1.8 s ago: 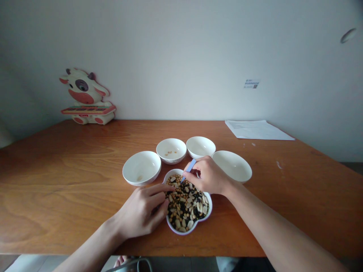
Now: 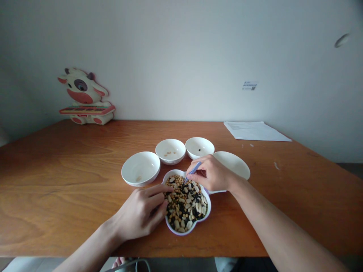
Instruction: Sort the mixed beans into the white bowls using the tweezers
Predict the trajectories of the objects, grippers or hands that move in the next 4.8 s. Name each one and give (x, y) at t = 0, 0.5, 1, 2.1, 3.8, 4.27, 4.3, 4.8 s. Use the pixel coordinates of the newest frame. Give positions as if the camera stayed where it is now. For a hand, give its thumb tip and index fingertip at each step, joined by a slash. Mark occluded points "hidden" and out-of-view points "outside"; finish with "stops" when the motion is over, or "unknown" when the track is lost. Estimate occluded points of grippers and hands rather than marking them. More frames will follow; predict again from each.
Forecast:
light purple tweezers: (192, 172) (191, 174) (190, 174) (207, 149) hidden (193, 166) (194, 164) (213, 143)
right hand: (188, 176)/(188, 181) (186, 178)/(186, 183) (186, 178)/(187, 184) (204, 150)/(209, 159) unknown

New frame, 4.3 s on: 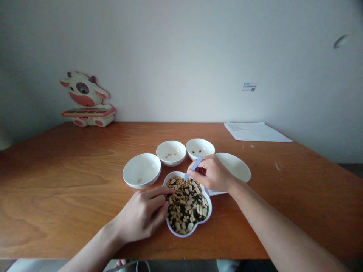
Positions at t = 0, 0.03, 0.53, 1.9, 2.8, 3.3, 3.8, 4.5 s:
light purple tweezers: (193, 168) (194, 165) (214, 145) (190, 178) (189, 178) (209, 149) (212, 149) (191, 173)
black bean: hidden hidden (203, 153) (195, 151) (195, 151) (195, 151) (195, 151) hidden
left hand: (166, 204)/(174, 206) (166, 204)/(174, 207) (167, 204)/(172, 210) (166, 204)/(177, 203) (166, 204)/(176, 203) (167, 204)/(174, 208) (166, 205)/(173, 208) (168, 202)/(166, 216)
right hand: (188, 171)/(191, 179) (190, 168)/(193, 176) (208, 146)/(212, 155) (186, 182)/(192, 190) (186, 182)/(192, 190) (202, 149)/(206, 160) (208, 150)/(211, 158) (186, 177)/(187, 182)

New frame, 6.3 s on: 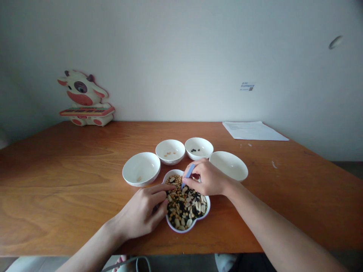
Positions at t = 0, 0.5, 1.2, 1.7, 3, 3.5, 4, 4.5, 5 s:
light purple tweezers: (187, 175) (184, 186) (184, 186) hidden (227, 144) (184, 189) (186, 184) (185, 189) (184, 191)
left hand: (167, 201)/(169, 210) (167, 201)/(178, 201) (168, 201)/(170, 211) (167, 201)/(168, 211) (168, 202)/(167, 214) (168, 202)/(173, 209) stops
right hand: (184, 180)/(184, 186) (180, 193)/(180, 197) (178, 193)/(180, 196) unknown

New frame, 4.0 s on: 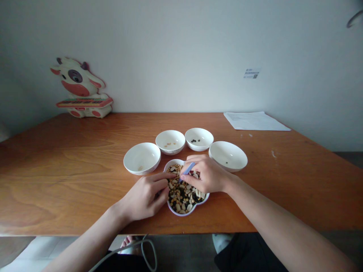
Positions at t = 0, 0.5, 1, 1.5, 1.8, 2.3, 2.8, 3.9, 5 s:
light purple tweezers: (186, 172) (185, 176) (184, 178) (183, 180) (183, 179) (200, 156) (225, 140) (188, 176) (186, 174)
right hand: (181, 177)/(182, 181) (179, 183)/(178, 184) (179, 186)/(178, 188) (178, 186)/(177, 189) (177, 186)/(177, 189) (194, 160)/(195, 166) (220, 142)/(226, 149) (183, 182)/(184, 187) (181, 180)/(181, 184)

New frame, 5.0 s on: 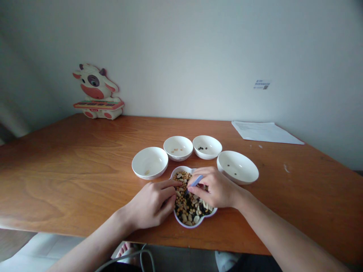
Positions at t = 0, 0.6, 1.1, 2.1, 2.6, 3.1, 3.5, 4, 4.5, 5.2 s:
light purple tweezers: (195, 183) (197, 180) (236, 148) (204, 175) (197, 180) (195, 181) (195, 181) (197, 179) (234, 149) (224, 155)
right hand: (189, 188)/(189, 193) (192, 183)/(192, 189) (227, 150)/(227, 159) (199, 178)/(199, 184) (192, 185)/(191, 189) (189, 187)/(189, 191) (190, 187)/(190, 192) (192, 183)/(192, 188) (225, 151)/(226, 160) (217, 157)/(216, 163)

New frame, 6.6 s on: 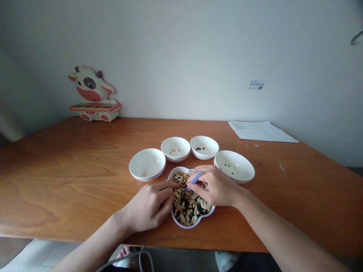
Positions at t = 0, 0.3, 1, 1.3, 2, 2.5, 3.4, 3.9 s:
light purple tweezers: (194, 180) (193, 181) (197, 173) (198, 174) (201, 170) (220, 154) (195, 168) (194, 169)
right hand: (189, 185)/(188, 190) (188, 185)/(189, 190) (192, 178)/(191, 182) (192, 177)/(193, 182) (196, 172)/(197, 180) (213, 157)/(216, 165) (188, 170)/(188, 176) (188, 170)/(186, 175)

